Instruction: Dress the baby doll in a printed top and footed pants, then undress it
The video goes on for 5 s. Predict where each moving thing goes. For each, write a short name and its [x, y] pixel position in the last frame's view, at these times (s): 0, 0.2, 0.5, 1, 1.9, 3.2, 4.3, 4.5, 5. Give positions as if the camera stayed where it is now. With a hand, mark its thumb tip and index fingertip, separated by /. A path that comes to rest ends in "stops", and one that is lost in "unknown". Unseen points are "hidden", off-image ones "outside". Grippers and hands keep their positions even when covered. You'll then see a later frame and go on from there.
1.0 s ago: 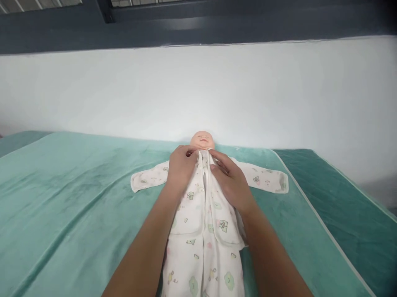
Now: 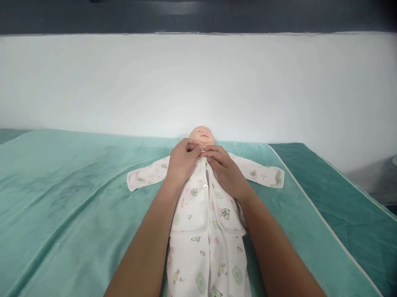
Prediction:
left hand: [201, 147]/[200, 147] [202, 150]/[200, 148] [199, 153]/[199, 147] [198, 152]/[202, 150] [200, 153]/[204, 149] [196, 152]/[205, 150] [187, 154]/[197, 153] [189, 157]/[196, 155] [200, 168]/[201, 168]
right hand: [209, 157]/[199, 159] [208, 159]/[198, 161] [210, 159]/[202, 160] [212, 160]/[199, 161] [211, 159]/[202, 157] [208, 162]/[199, 154] [210, 161]/[214, 166] [205, 170]/[217, 174] [211, 165]/[213, 171]

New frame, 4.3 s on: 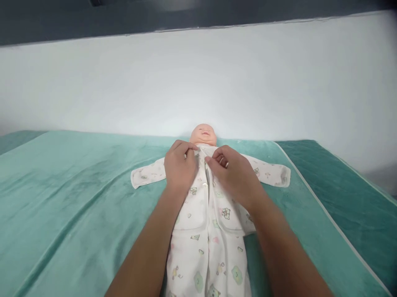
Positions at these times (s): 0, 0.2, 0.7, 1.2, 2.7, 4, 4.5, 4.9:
left hand: [187, 152]/[197, 152] [189, 156]/[197, 154] [200, 167]/[202, 167] [200, 164]/[203, 162] [202, 167]/[203, 173] [203, 167]/[200, 172] [204, 171]/[203, 178] [208, 191]/[204, 193]
right hand: [210, 160]/[214, 164] [205, 169]/[217, 173] [211, 164]/[213, 170] [208, 161]/[207, 166] [204, 172]/[206, 166] [204, 174]/[206, 165] [216, 198]/[225, 202] [214, 189]/[232, 198]

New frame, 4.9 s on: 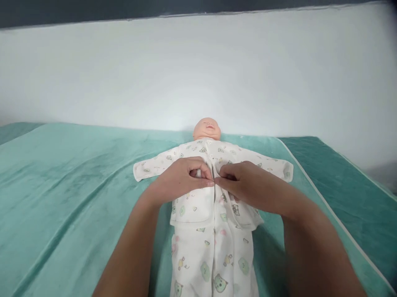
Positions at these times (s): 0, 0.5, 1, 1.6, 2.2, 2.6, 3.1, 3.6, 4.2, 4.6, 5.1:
left hand: [214, 182]/[209, 185] [212, 173]/[207, 178] [212, 174]/[210, 176] [216, 178]/[211, 179] [207, 185]/[206, 179] [207, 186]/[204, 181] [192, 153]/[194, 151] [202, 154]/[211, 139] [203, 155]/[211, 141] [203, 154]/[213, 143] [205, 153]/[210, 141]
right hand: [219, 181]/[238, 190] [208, 172]/[221, 188] [207, 169]/[222, 186] [208, 165]/[220, 180] [206, 167]/[221, 179] [206, 166]/[221, 181] [229, 142]/[230, 157] [212, 154]/[207, 147] [213, 151]/[207, 145] [217, 150]/[212, 143] [218, 149]/[213, 143]

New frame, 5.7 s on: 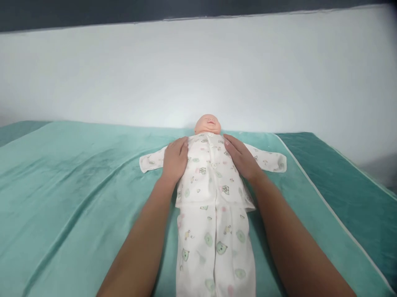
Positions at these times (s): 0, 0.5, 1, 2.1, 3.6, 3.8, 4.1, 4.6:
left hand: [185, 145]/[189, 139] [149, 172]/[141, 159] [145, 168]/[147, 155] [141, 165]/[137, 150] [137, 158]/[135, 150] [138, 158]/[136, 150] [138, 157]/[136, 149] [137, 159]/[133, 150]
right hand: [225, 143]/[219, 137] [280, 171]/[282, 163] [279, 165]/[280, 155] [284, 165]/[283, 153] unknown

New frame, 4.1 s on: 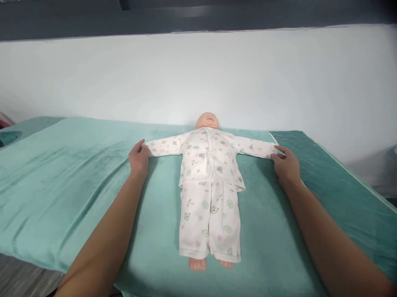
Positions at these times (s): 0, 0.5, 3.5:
left hand: [147, 147]/[145, 140] [146, 149]/[142, 141] [65, 272]/[65, 253]
right hand: [271, 156]/[274, 147] [270, 155]/[274, 147] [232, 264]/[232, 206]

